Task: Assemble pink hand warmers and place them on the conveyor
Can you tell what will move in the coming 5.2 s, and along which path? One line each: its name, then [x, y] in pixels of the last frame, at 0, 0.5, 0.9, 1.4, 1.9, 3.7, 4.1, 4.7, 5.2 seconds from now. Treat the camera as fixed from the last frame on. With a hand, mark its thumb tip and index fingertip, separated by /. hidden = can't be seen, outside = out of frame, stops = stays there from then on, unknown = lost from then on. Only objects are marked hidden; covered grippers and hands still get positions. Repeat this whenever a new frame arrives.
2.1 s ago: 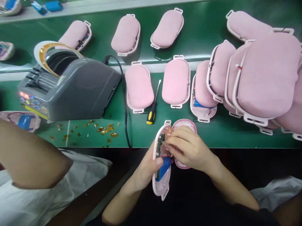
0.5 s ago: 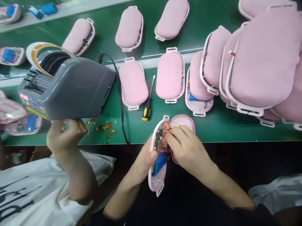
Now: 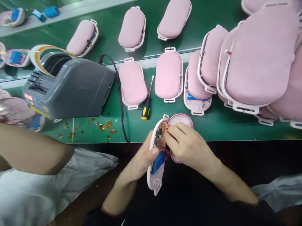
pink hand warmer: [166, 149] [165, 148] [169, 147] [181, 149] [180, 148] hidden [182, 166] [184, 157] [176, 182]
right hand: [167, 135]/[166, 138] [167, 132]/[167, 135] [183, 141]/[194, 124] [187, 149]/[203, 125] [186, 153]/[193, 130] unknown

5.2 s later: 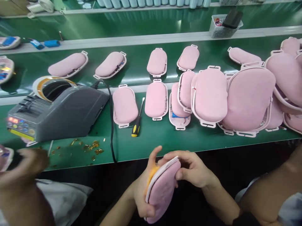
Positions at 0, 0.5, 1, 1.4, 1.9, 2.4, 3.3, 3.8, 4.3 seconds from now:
pink hand warmer: [162, 188] [177, 157] [176, 142] [171, 144] [167, 153] [165, 149] [170, 152] [167, 154] [181, 61]
left hand: [155, 219]/[161, 146] [173, 184]/[167, 151] [168, 162]/[160, 137] [161, 148]/[166, 140] [163, 153]/[165, 134] [165, 156]/[165, 149] [159, 166]/[154, 142] [142, 155]/[129, 138] [134, 133]/[135, 125]
right hand: [177, 181]/[164, 155] [179, 162]/[173, 152] [184, 148]/[179, 139] [176, 145]/[170, 142] [182, 150]/[177, 149] [176, 152]/[176, 147] [176, 162]/[171, 165] [178, 155]/[172, 147] [159, 47]/[166, 42]

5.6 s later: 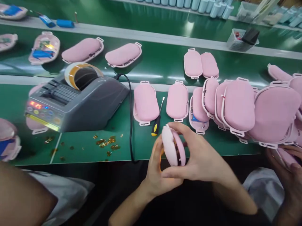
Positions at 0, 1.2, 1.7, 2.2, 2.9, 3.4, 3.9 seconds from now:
pink hand warmer: [173, 146] [185, 150] [186, 150] [188, 150] [187, 151] [188, 150] [188, 154]
left hand: [183, 176]/[164, 139] [174, 170]/[166, 139] [173, 169]/[167, 140] [176, 168]/[169, 139] [176, 169]/[168, 140] [178, 169]/[170, 138] [179, 173]/[170, 138]
right hand: [161, 181]/[166, 130] [181, 135]/[176, 132] [185, 136]/[180, 134] [187, 134]/[186, 132] [179, 142]/[174, 142] [177, 143]/[174, 145] [174, 138]/[176, 140]

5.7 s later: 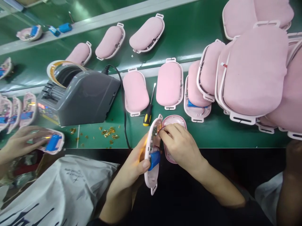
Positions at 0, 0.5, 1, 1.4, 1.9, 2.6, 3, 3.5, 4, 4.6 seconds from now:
pink hand warmer: [161, 149] [164, 149] [165, 149] [165, 147] [165, 153] [166, 152] [172, 156] [169, 156] [170, 156] [172, 160]
left hand: [149, 161]/[158, 128] [157, 162]/[158, 130] unknown
right hand: [163, 134]/[161, 135] [166, 133]/[163, 135] [159, 129]/[163, 131] [181, 142]/[187, 126] [184, 152]/[187, 131] [175, 156]/[174, 136] [179, 153]/[169, 137] [177, 149]/[167, 142] [177, 149]/[168, 142] [169, 167]/[168, 135]

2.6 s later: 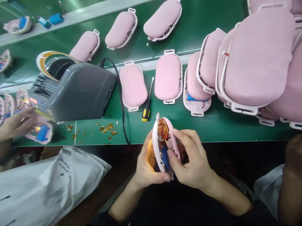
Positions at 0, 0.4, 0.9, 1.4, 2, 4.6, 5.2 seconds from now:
pink hand warmer: [165, 146] [172, 150] [168, 150] [169, 150] [171, 154] [158, 144] [162, 146]
left hand: [169, 184]/[157, 130] [174, 193]/[160, 137] [168, 192]/[158, 138] [169, 192]/[159, 138] [169, 191]/[159, 137] [158, 147]/[164, 142] [161, 131]/[167, 131]
right hand: [175, 150]/[173, 129] [179, 146]/[168, 130] [177, 143]/[167, 136] [177, 142]/[167, 136] [169, 161]/[168, 128] [166, 142]/[152, 134] [179, 142]/[166, 148]

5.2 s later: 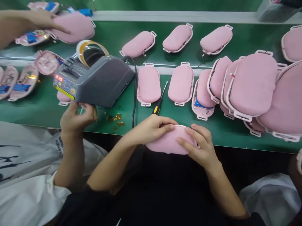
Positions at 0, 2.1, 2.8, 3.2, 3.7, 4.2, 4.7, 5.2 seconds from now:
pink hand warmer: [171, 139] [164, 125] [169, 132] [142, 143] [145, 137] [142, 133] [147, 122] [154, 120]
black and yellow screwdriver: [158, 105] [158, 105] [158, 105] [154, 104] [154, 104] [163, 110] [202, 149] [198, 150]
left hand: [174, 125]/[177, 127] [168, 150]/[180, 130] [157, 144]/[165, 122] [141, 161]/[139, 131] [142, 151]/[141, 126] [140, 145]/[136, 123] [147, 132]/[139, 112] [156, 132]/[145, 111]
right hand: [184, 139]/[175, 141] [171, 105]/[165, 104] [184, 126]/[181, 119] [145, 114]/[150, 106] [144, 112]/[147, 104] [155, 117]/[159, 110] [208, 154]/[203, 139] [200, 151]/[192, 141]

